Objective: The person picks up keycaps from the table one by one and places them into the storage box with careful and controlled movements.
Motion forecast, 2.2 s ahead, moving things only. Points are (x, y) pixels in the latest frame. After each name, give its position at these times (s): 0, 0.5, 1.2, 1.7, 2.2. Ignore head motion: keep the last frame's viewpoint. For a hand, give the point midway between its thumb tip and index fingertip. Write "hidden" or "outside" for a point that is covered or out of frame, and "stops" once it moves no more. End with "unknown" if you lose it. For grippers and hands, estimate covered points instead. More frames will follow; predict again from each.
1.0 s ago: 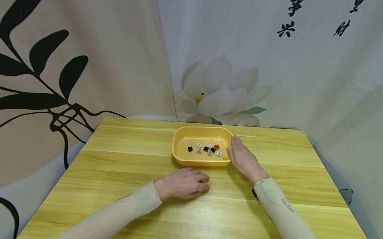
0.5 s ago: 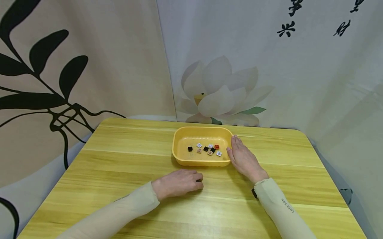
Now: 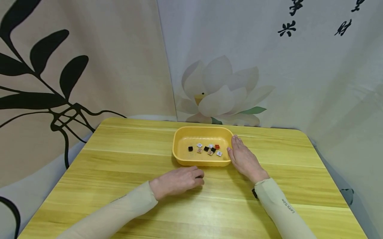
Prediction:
left hand: (196, 183) (199, 164) (199, 146) (196, 147) (195, 146)

